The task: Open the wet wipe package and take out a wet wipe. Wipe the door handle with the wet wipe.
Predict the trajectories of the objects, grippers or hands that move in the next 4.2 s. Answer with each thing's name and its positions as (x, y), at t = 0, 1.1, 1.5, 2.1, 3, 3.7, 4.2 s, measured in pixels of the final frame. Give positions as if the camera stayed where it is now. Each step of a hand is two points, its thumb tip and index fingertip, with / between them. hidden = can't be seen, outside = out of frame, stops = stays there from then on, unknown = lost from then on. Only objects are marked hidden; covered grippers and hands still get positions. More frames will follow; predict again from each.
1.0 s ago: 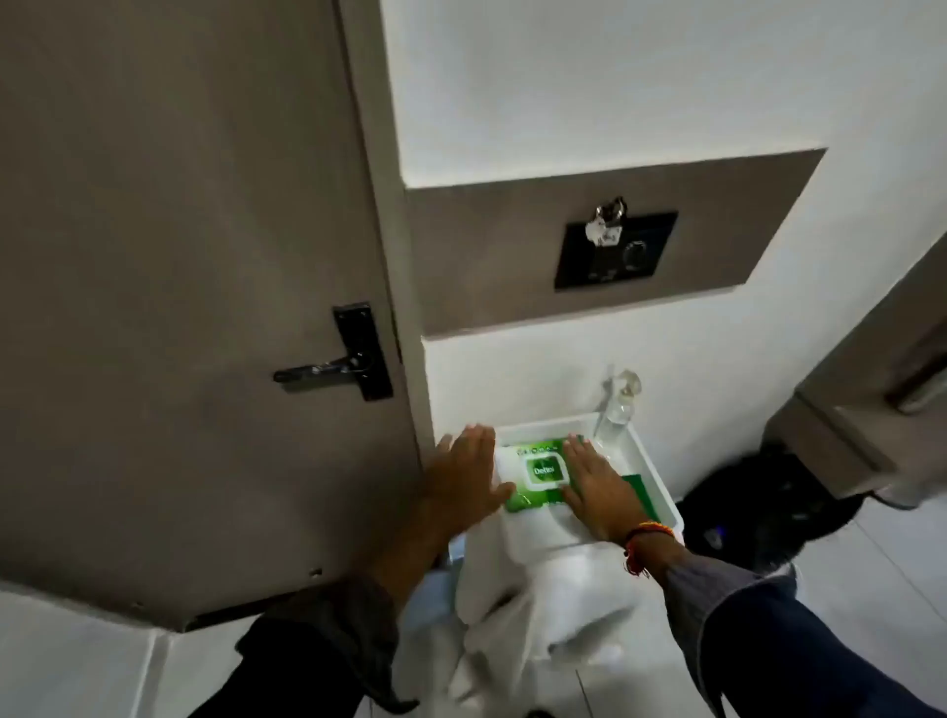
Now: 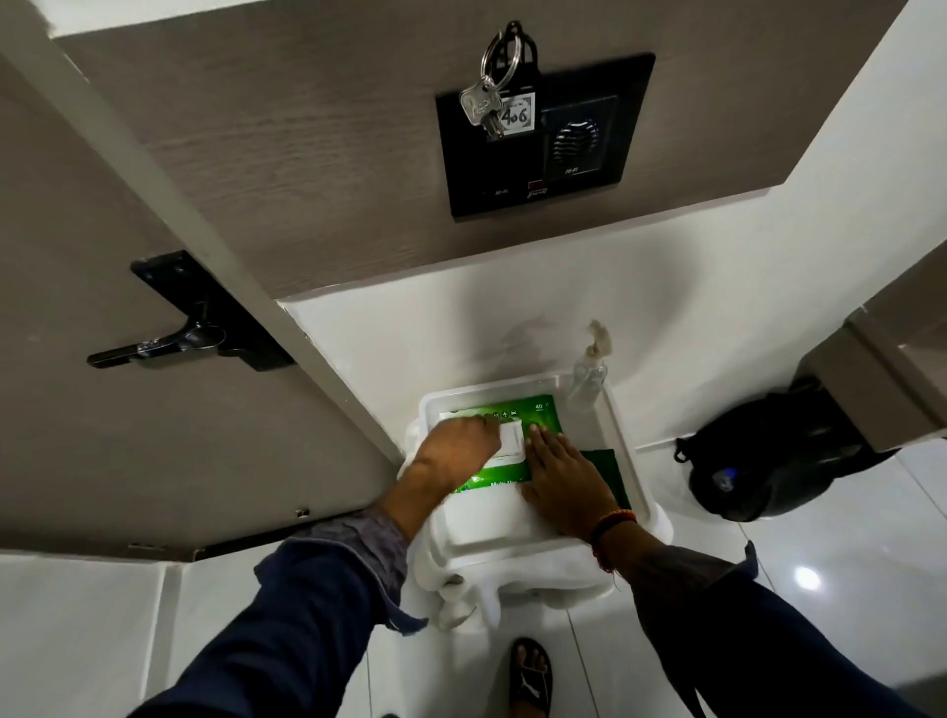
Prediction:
white wet wipe: hidden (493, 468) (401, 411) (122, 388) (124, 365) (128, 419) (122, 363)
left hand: (478, 438)/(474, 431) (463, 469)/(478, 439) (379, 391)/(375, 427) (33, 374)/(64, 372) (57, 366)/(84, 365) (34, 398)/(61, 396) (176, 379)/(143, 345)
right hand: (520, 474)/(529, 429) (508, 463)/(501, 451) (419, 412)/(414, 417) (142, 375)/(153, 365) (149, 330)/(206, 320) (177, 383)/(185, 388) (141, 317)/(141, 278)

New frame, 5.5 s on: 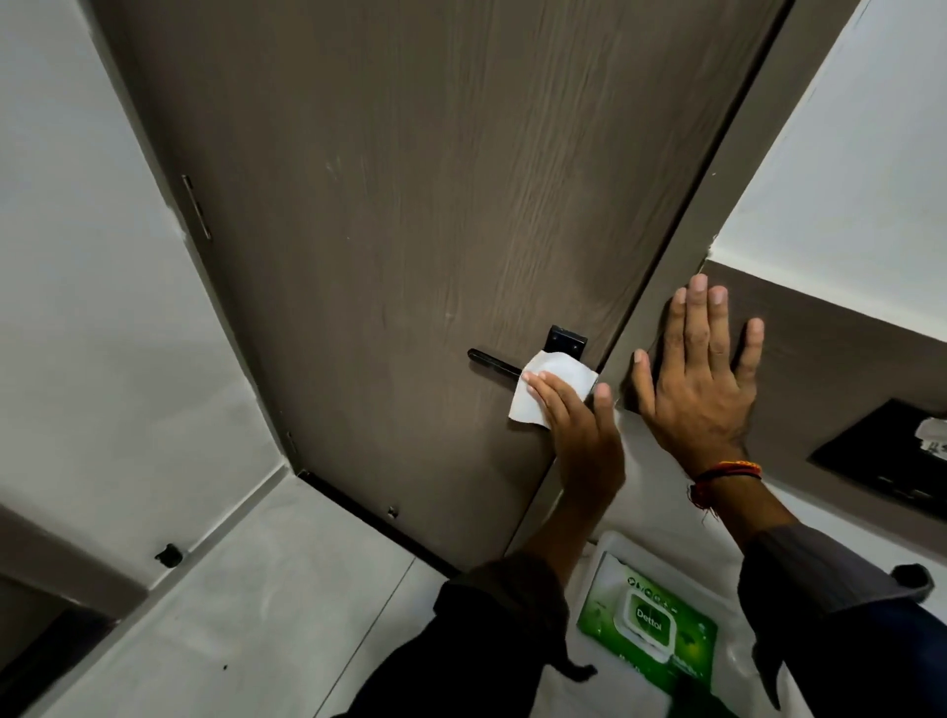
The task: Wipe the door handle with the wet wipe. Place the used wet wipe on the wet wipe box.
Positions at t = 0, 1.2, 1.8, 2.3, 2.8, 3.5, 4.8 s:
white wet wipe: (552, 386) (523, 386) (546, 377) (514, 370) (478, 355) (533, 375) (627, 590)
left hand: (591, 395)/(576, 385) (558, 436)/(532, 385) (533, 426)/(563, 393) (509, 405)/(518, 363) (499, 417)/(495, 348) (542, 448)/(552, 386) (619, 563)/(624, 540)
right hand: (648, 344)/(698, 288) (646, 341)/(691, 288) (652, 347)/(696, 295) (647, 352)/(690, 295) (650, 350)/(694, 295) (648, 347)/(690, 290) (678, 583)/(677, 583)

